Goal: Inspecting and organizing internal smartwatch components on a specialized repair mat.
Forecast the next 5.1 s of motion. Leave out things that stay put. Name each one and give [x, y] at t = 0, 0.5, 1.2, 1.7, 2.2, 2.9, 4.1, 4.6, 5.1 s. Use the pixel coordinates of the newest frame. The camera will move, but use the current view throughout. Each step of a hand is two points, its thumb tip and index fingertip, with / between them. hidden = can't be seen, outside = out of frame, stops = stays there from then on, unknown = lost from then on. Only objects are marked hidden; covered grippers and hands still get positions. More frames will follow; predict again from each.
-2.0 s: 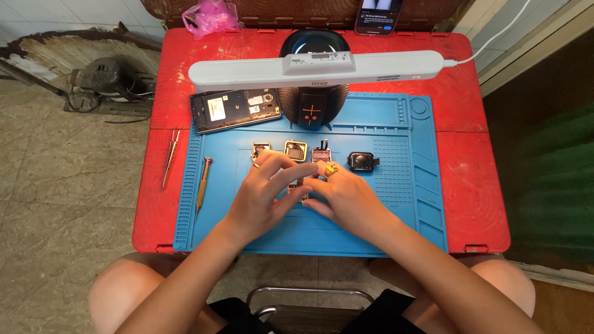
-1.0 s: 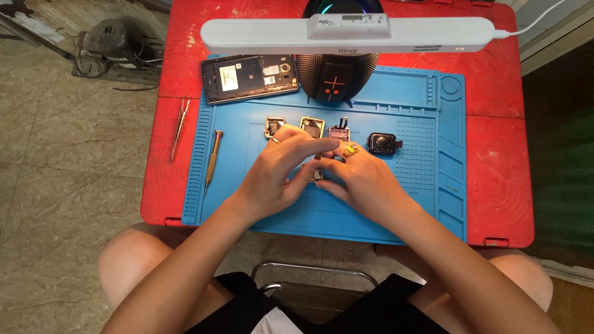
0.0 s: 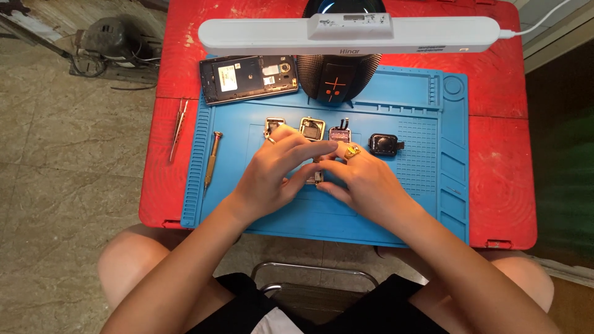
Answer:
small brass precision screwdriver: [316, 161] [318, 160] [316, 163] [316, 162] [279, 144] [289, 149] [292, 150] [297, 152] [300, 152]
left hand: [319, 162]/[334, 144] [318, 161]/[337, 143] [322, 165]/[334, 147] [322, 164]/[334, 144] [281, 150]/[282, 117] [295, 157]/[288, 124] [300, 155]/[285, 123] [303, 156]/[287, 125] [305, 157]/[293, 126]

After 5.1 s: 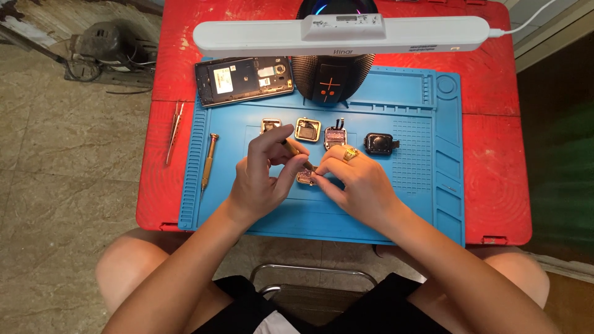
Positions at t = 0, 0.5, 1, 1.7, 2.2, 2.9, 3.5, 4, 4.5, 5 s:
small brass precision screwdriver: [296, 153] [300, 154] hidden hidden [313, 164] [313, 164] hidden hidden hidden hidden
left hand: [301, 158]/[288, 127] [309, 160]/[305, 134] [306, 161]/[310, 139] [309, 162]/[314, 140] [314, 162]/[331, 148] [316, 166]/[329, 150] [315, 166]/[326, 152] [320, 172]/[329, 151] stops
right hand: [318, 174]/[321, 178] [311, 187]/[314, 166] [312, 185]/[314, 166] [313, 185]/[316, 168] [311, 183]/[321, 167] stops

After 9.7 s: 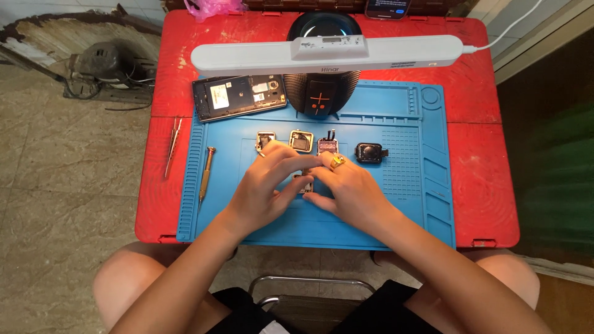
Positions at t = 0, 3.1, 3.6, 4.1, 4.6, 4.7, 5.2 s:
small brass precision screwdriver: [305, 173] [265, 127] [254, 123] [253, 130] [225, 132] [226, 133] [269, 150]
open smartwatch case with pink battery: [303, 183] [307, 185] [307, 185] [305, 184] [267, 147] stops
silver smartwatch case with dark interior: [265, 141] [265, 141] [269, 145] [265, 158] [238, 164] [238, 166] [264, 176]
left hand: [308, 176]/[321, 160] [272, 150]/[280, 143] [272, 161]/[269, 134] [270, 169]/[263, 150] [246, 173]/[236, 158] [247, 175]/[237, 159] [269, 189]/[266, 170]
right hand: [309, 194]/[313, 178] [386, 193]/[385, 198] [310, 191]/[317, 173] [310, 192]/[311, 175] [274, 156]/[280, 138] [268, 152]/[277, 135] [291, 162]/[287, 142]

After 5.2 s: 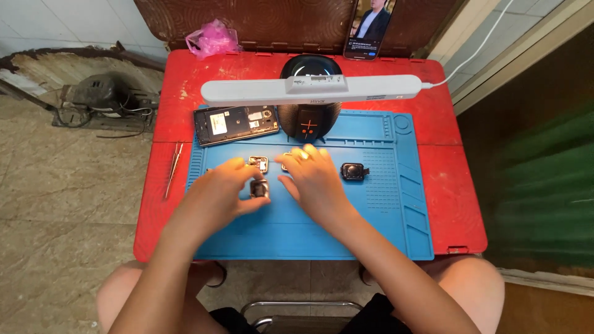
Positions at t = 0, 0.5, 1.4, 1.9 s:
small brass precision screwdriver: [262, 169] [295, 182] [275, 150] [271, 179]
silver smartwatch case with dark interior: [260, 189] [298, 206] [303, 205] [314, 202]
gold smartwatch case with dark interior: [285, 161] [285, 161] [291, 169] [288, 202]
left hand: [262, 203]/[259, 186] [304, 218]/[292, 199] [289, 180]/[279, 163] [285, 217]/[273, 195]
right hand: [281, 180]/[279, 162] [325, 193]/[314, 183] [301, 212]/[307, 195] [311, 212]/[316, 191]

